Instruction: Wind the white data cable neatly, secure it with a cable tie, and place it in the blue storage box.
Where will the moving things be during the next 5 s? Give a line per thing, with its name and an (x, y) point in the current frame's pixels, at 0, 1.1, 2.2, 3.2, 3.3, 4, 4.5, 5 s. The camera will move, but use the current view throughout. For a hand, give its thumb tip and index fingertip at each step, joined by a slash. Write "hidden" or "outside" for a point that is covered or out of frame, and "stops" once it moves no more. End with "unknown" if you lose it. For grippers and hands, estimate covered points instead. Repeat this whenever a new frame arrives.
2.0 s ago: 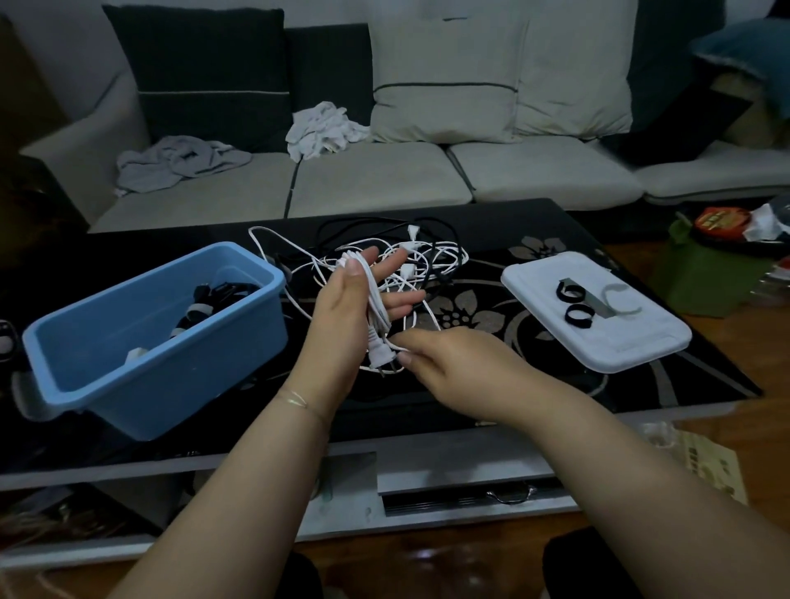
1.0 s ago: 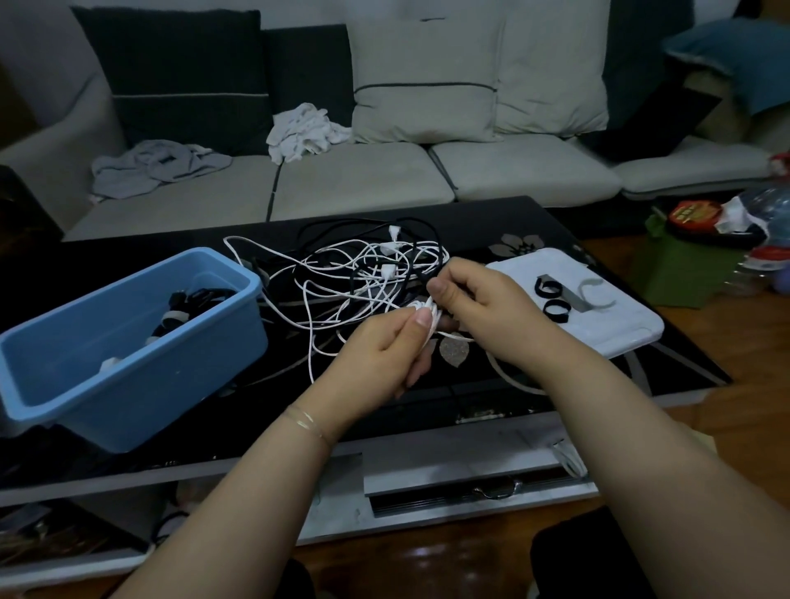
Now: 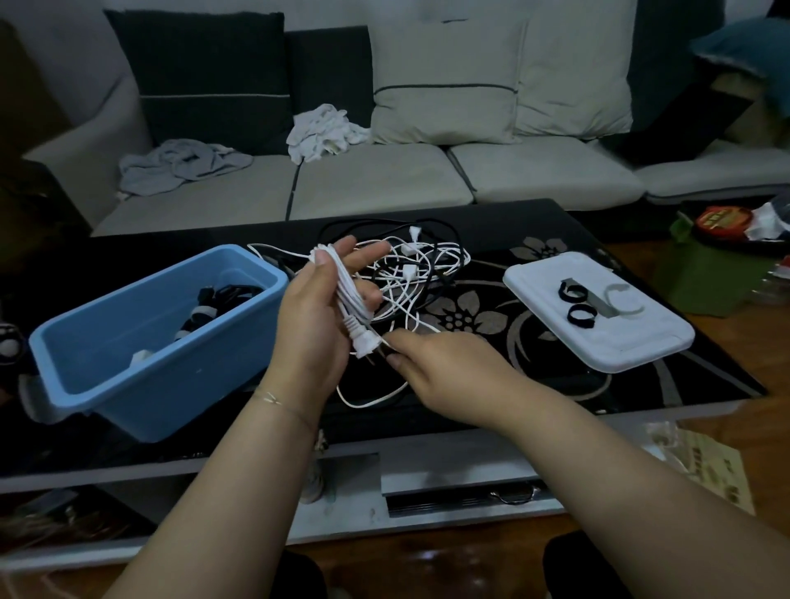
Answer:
white cable with plug: (348, 294) (439, 302) (420, 315) (395, 273) (401, 282) (455, 321) (403, 300) (349, 299)
left hand: (326, 248)/(358, 239) (447, 295)/(451, 347) (419, 278)/(476, 299) (403, 271)/(419, 280) (419, 285)/(412, 306) (467, 313)/(462, 357) (393, 263)/(454, 280) (317, 251)/(380, 254)
right hand: (383, 353)/(385, 345) (441, 316)/(453, 330) (439, 305)/(430, 325) (399, 352)/(391, 344) (406, 345)/(412, 353) (456, 284)/(477, 302) (438, 295)/(440, 321) (385, 353)/(371, 338)

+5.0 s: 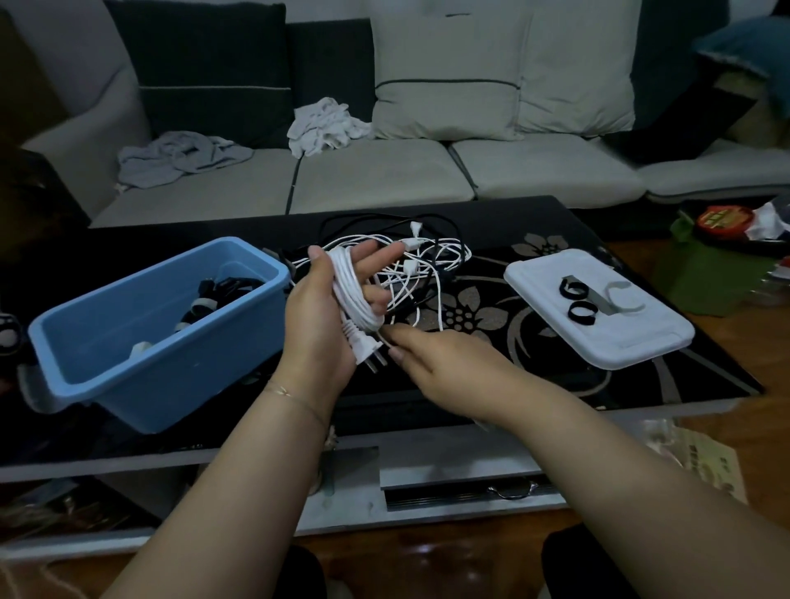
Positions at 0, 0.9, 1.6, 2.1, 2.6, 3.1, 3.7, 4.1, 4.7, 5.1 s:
white cable with plug: (352, 291) (400, 280) (438, 335) (451, 324) (393, 297) (374, 292) (398, 283) (453, 333) (447, 335) (408, 304)
left hand: (320, 243)/(384, 246) (447, 291)/(429, 285) (482, 371)/(434, 364) (447, 288)/(483, 332) (387, 258)/(442, 265) (354, 249)/(395, 249) (417, 267)/(437, 300) (480, 338)/(461, 366) (464, 307)/(499, 328) (412, 263)/(462, 275)
right hand: (387, 346)/(373, 331) (418, 344)/(413, 344) (451, 341)/(473, 365) (464, 275)/(485, 310) (414, 310)/(404, 328) (393, 349)/(396, 355) (415, 338)/(438, 359) (449, 291)/(479, 317) (461, 266)/(476, 306) (430, 293)/(427, 318)

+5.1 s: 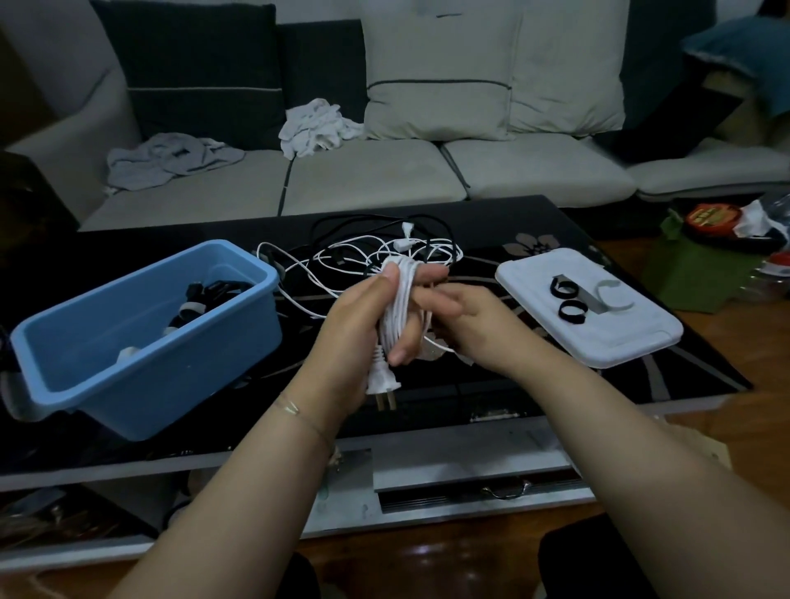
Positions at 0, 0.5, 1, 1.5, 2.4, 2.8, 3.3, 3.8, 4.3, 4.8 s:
white cable with plug: (396, 306) (359, 296) (379, 272) (422, 316) (396, 315) (363, 299) (353, 296) (374, 299) (411, 312) (423, 313)
left hand: (398, 265)/(449, 277) (333, 244)/(378, 247) (397, 259)/(415, 266) (478, 381)/(449, 346) (405, 268)/(457, 293) (368, 259)/(405, 253) (355, 253)/(366, 239) (385, 259)/(400, 259) (467, 330)/(442, 339) (462, 313)/(444, 338)
right hand: (419, 295)/(416, 320) (378, 354)/(393, 360) (385, 354)/(387, 354) (413, 347)/(450, 345) (451, 262)/(470, 309) (404, 299)/(420, 331) (375, 352)/(396, 364) (383, 343)/(375, 335) (406, 331)/(432, 340) (442, 283)/(453, 307)

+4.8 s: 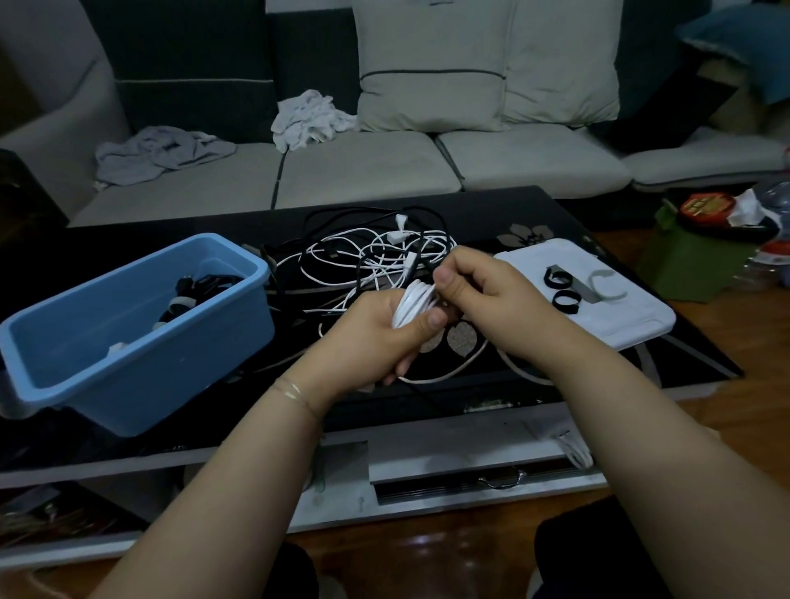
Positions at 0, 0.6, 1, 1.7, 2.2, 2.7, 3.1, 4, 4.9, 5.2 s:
white cable with plug: (413, 304) (409, 298) (390, 280) (375, 274) (409, 287) (421, 307) (414, 300) (326, 250) (413, 319) (416, 357)
left hand: (452, 302)/(435, 328) (426, 280)/(460, 302) (416, 274)/(434, 262) (403, 262)/(401, 237) (422, 271)/(437, 285) (442, 335)/(464, 314) (445, 320)/(465, 297) (362, 242)/(340, 219) (451, 301)/(423, 355) (435, 290)/(445, 357)
right hand: (433, 273)/(444, 297) (431, 250)/(443, 286) (421, 285)/(420, 311) (396, 341)/(405, 347) (411, 334)/(433, 351) (435, 297)/(455, 290) (439, 269)/(436, 281) (369, 328)/(376, 331) (394, 342)/(423, 312) (416, 325)/(418, 311)

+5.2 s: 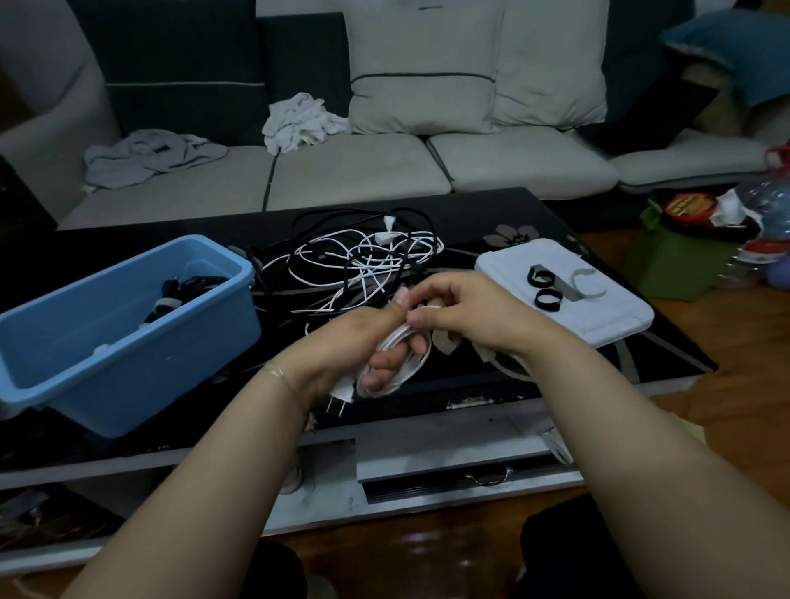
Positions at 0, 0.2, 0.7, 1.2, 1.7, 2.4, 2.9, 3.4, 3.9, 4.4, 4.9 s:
white cable with plug: (395, 354) (404, 345) (426, 330) (472, 321) (493, 303) (474, 298) (459, 295) (443, 316) (440, 302) (437, 307) (426, 316)
white cable tie strap: (583, 282) (583, 282) (583, 282) (583, 282) (583, 282) (544, 238) (505, 195) (440, 274) (436, 278) (433, 290) (428, 297)
left hand: (412, 288)/(424, 354) (409, 273)/(419, 335) (443, 255)/(450, 317) (480, 253)/(482, 313) (493, 247)/(491, 298) (476, 258)/(457, 297) (460, 258)/(443, 297) (431, 259)/(469, 302) (423, 273)/(434, 305) (427, 270)/(441, 302) (424, 283)/(443, 302)
right hand: (396, 323)/(398, 309) (404, 288)/(398, 304) (439, 246)/(437, 302) (498, 236)/(488, 294) (506, 236)/(495, 286) (581, 269)/(584, 277) (512, 207)/(507, 206) (446, 278)/(443, 280) (432, 284)/(443, 277) (438, 296)/(431, 263) (437, 306)/(430, 276)

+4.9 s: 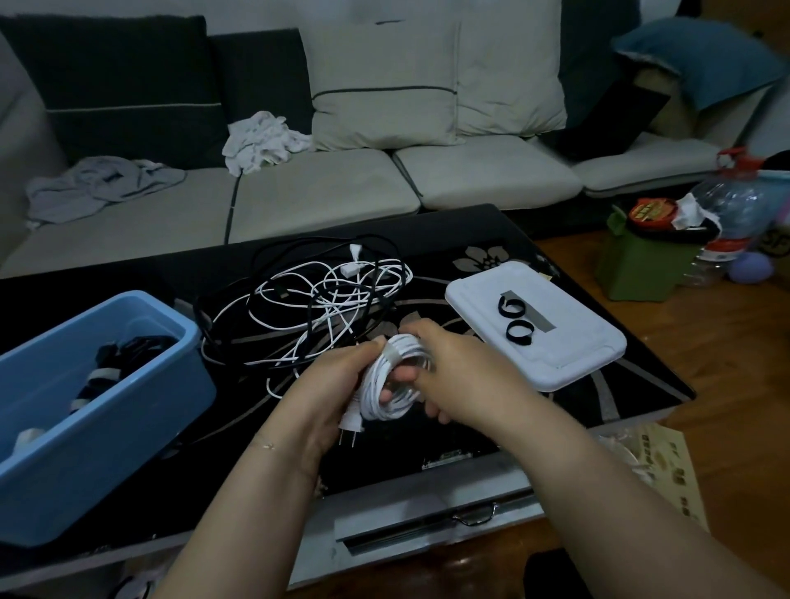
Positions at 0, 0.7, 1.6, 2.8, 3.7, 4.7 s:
white cable with plug: (391, 374) (418, 382) (413, 362) (399, 372) (403, 382) (392, 374)
white cable tie strap: (391, 354) (412, 368) (404, 340) (386, 330) (402, 351) (388, 324)
left hand: (386, 338)/(408, 358) (418, 368)/(399, 407) (418, 352)/(420, 369) (393, 344)/(394, 361) (414, 390)/(405, 370) (414, 362)/(384, 352)
right hand: (402, 363)/(393, 329) (397, 342)/(427, 374) (395, 333)/(401, 344) (384, 335)/(388, 350) (397, 336)/(404, 355) (387, 320)/(388, 333)

